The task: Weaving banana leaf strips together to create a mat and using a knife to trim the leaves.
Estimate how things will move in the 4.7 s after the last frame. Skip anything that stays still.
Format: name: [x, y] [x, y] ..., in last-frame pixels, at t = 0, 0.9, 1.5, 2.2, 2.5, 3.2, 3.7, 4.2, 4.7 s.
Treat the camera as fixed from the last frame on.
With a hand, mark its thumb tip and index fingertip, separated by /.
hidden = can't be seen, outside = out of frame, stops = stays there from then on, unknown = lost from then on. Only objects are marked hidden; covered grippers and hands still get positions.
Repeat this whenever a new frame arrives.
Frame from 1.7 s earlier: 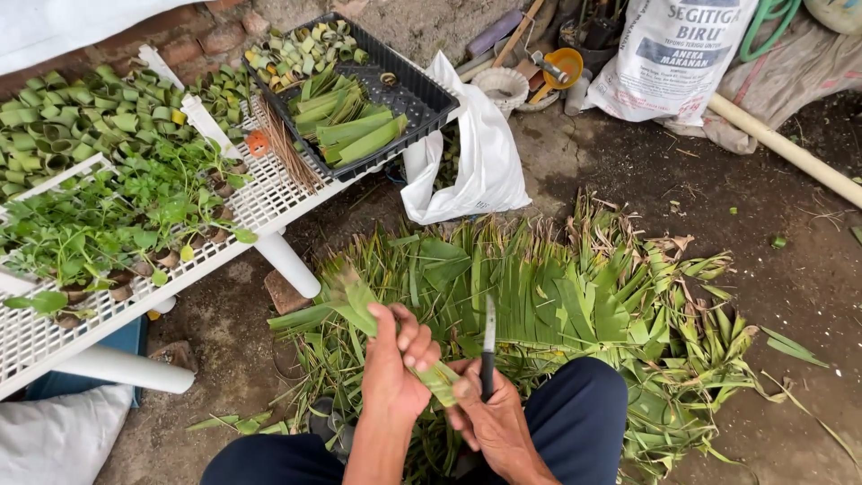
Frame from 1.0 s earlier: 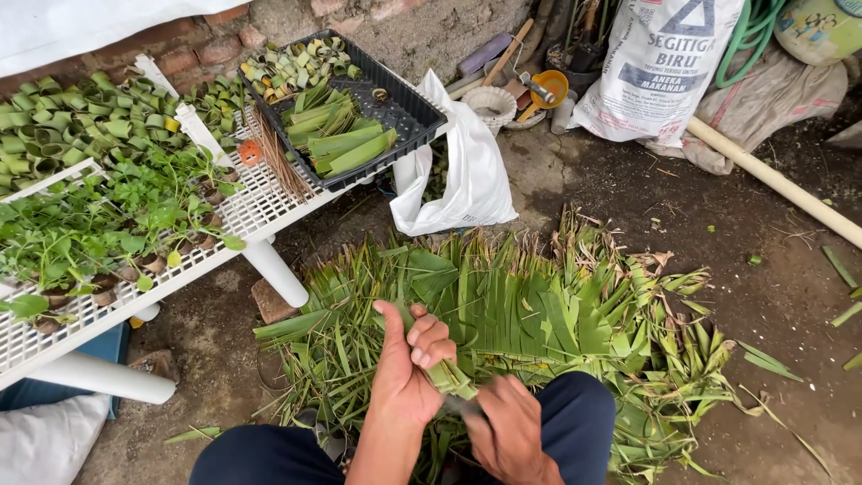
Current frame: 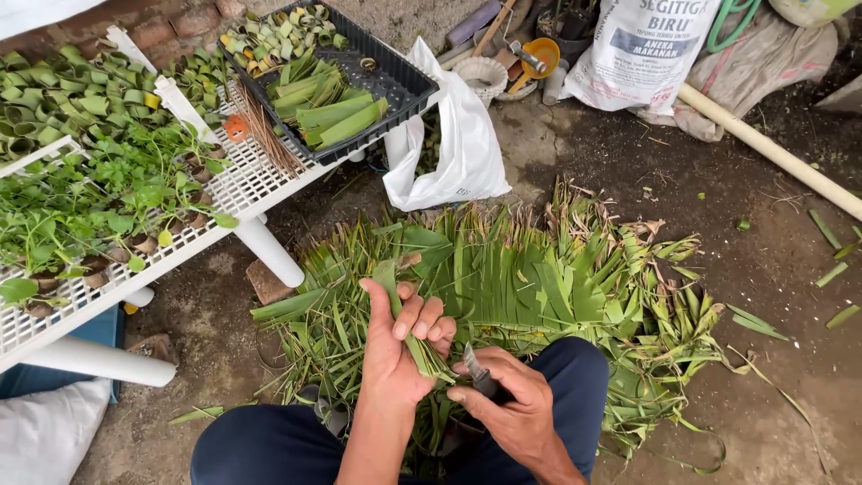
black-handled knife: [480, 373] [473, 376] [464, 381] [461, 382] [457, 388] [461, 373] [465, 363] [456, 363] [456, 361]
left hand: [358, 283]/[397, 298] [378, 280]/[408, 305] [383, 278]/[411, 308] [387, 280]/[417, 307] [384, 282]/[413, 303] [386, 285]/[419, 310] [381, 284]/[409, 309] [378, 289]/[408, 310] [373, 292]/[410, 311]
right hand: [452, 399]/[458, 372] [450, 401]/[448, 382] [446, 402]/[451, 382] [456, 395]/[448, 369] [447, 405]/[442, 369] [441, 394]/[452, 364] [442, 389]/[449, 358] [439, 387]/[447, 358] [435, 390]/[445, 359]

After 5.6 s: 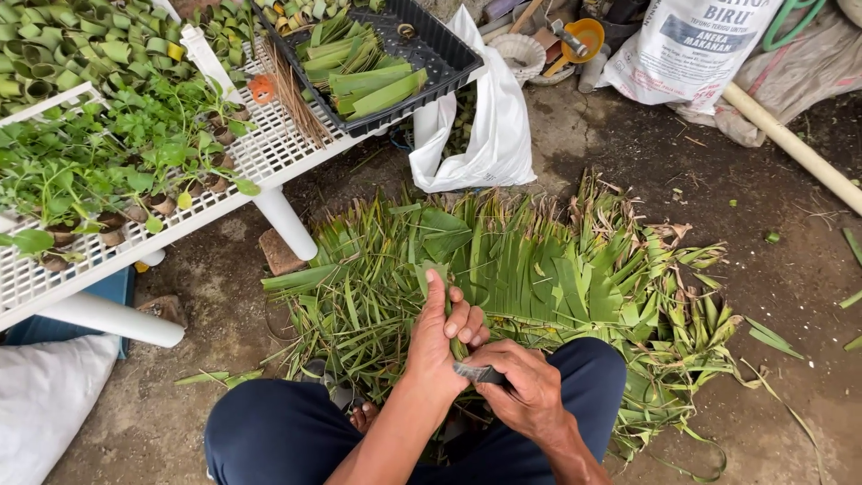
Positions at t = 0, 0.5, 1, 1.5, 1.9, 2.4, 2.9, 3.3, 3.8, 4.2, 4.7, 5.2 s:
black-handled knife: [482, 375] [559, 331] [520, 334] [530, 321] [537, 312] [511, 341] [521, 351] [514, 347] [530, 284] [501, 334] [512, 338] [501, 336]
bundle of banana leaf strips: [446, 315] [468, 306] [414, 305] [420, 295] [421, 293] [437, 302] [435, 300] [429, 291] [479, 290] [393, 298] [402, 284] [440, 286]
left hand: [424, 277]/[452, 300] [456, 279]/[476, 283] [395, 276]/[416, 279] [400, 264]/[416, 273] [395, 264]/[409, 271] [404, 265]/[426, 275] [408, 271]/[432, 279] [420, 274]/[439, 286] [477, 329]/[484, 344] [378, 285]/[391, 285] [395, 277]/[414, 274] [444, 297]/[460, 303]
right hand: [474, 381]/[472, 364] [513, 348]/[519, 340] [520, 367]/[510, 344] [446, 346]/[365, 284] [500, 332]/[515, 323] [462, 357]/[463, 337] [466, 362]/[471, 346] [469, 374]/[471, 349] [487, 306]/[484, 286] [458, 357]/[458, 325] [458, 348]/[460, 339] [508, 323]/[476, 312]

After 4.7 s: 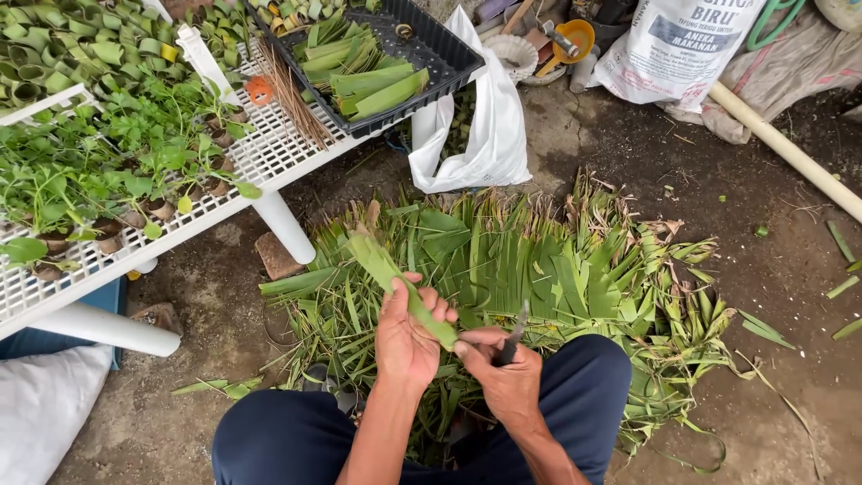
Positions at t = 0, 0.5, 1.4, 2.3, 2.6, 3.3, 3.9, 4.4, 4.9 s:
black-handled knife: [513, 339] [502, 338] [523, 289] [507, 274] [507, 276] [502, 279] [519, 301] [539, 322] [655, 294]
bundle of banana leaf strips: [401, 288] [440, 289] [495, 280] [483, 287] [482, 286] [471, 299] [475, 320] [493, 340] [449, 304]
left hand: [395, 282]/[414, 278] [444, 300]/[460, 306] [494, 287]/[506, 293] [458, 246]/[504, 290] [457, 244]/[501, 289] [452, 238]/[501, 295] [492, 306]/[493, 322] [512, 339]/[502, 356] [459, 264]/[471, 267]
right hand: [460, 351]/[462, 342] [510, 324]/[475, 314] [537, 288]/[511, 262] [523, 281]/[504, 262] [523, 282]/[507, 258] [517, 293]/[499, 265] [525, 316]/[516, 265] [550, 341]/[545, 274] [644, 306]/[650, 273]

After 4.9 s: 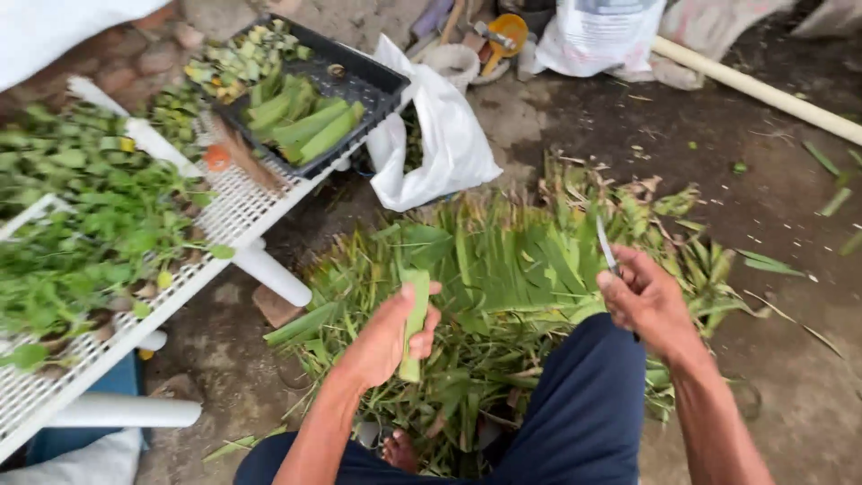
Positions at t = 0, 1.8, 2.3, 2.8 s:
black-handled knife: [613, 265] hidden [614, 358] [565, 348]
bundle of banana leaf strips: [414, 323] [260, 123] [273, 127] [273, 127]
left hand: [414, 284]/[433, 284] [263, 140]/[261, 146] [197, 238]/[195, 228] unknown

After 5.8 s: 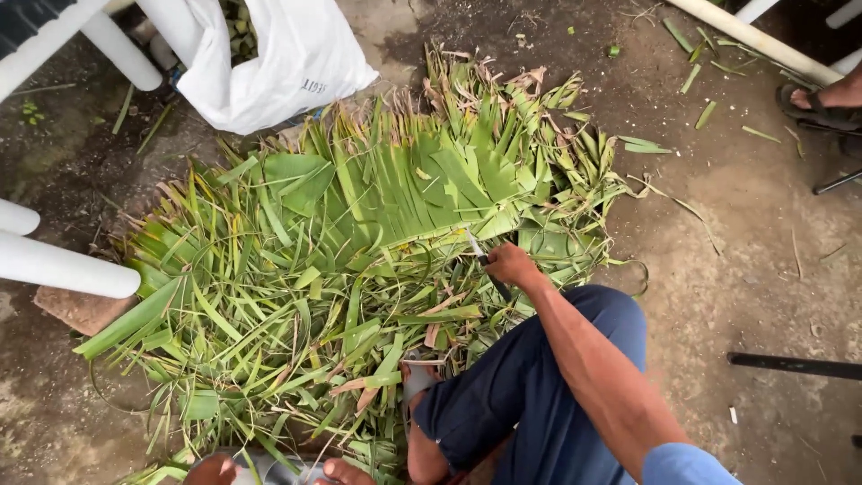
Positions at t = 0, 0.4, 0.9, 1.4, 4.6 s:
black-handled knife: [488, 264] [488, 256] [504, 255] stops
large split banana leaf: [411, 199] [411, 199] [417, 200] [400, 193] [398, 175]
left hand: [245, 464]/[238, 461] [255, 446]/[252, 450] outside/[238, 482] [227, 473]/[226, 472] [209, 427]/[175, 410]
right hand: [487, 271]/[486, 271] [485, 272]/[489, 248] [423, 235]/[419, 241] [386, 221]/[383, 222] [350, 210]/[347, 201]

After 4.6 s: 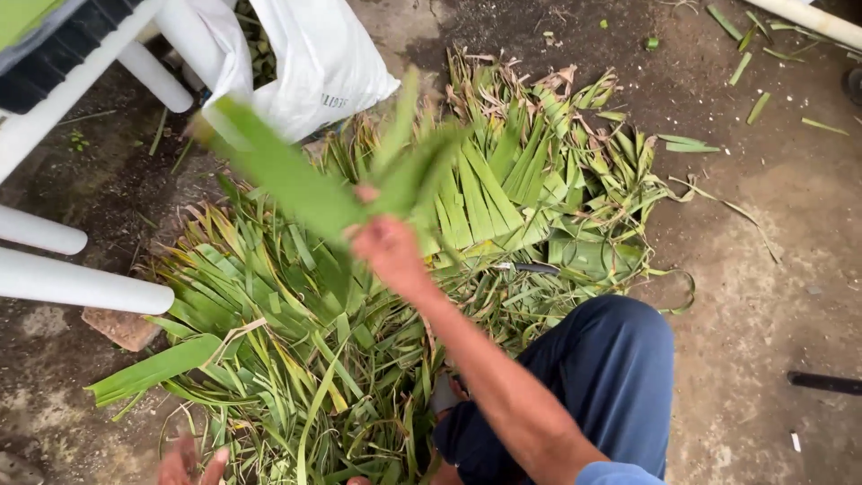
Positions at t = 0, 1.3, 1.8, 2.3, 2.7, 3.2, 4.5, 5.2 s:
large split banana leaf: [404, 209] [287, 307] [282, 309] [278, 306] [307, 291] [286, 305] [324, 284] [326, 302]
left hand: [223, 455]/[193, 436] [338, 480]/outside [343, 477]/outside [342, 477]/outside [343, 481]/outside [341, 476]/outside [303, 282]/[299, 244] [233, 435]/[187, 416]
right hand: [357, 241]/[354, 231] [395, 306]/[399, 309] [395, 312]/[390, 312] [326, 340]/[322, 328] [371, 280]/[360, 294] [382, 253]/[384, 250] [375, 327]/[376, 328] [384, 323]/[390, 323]

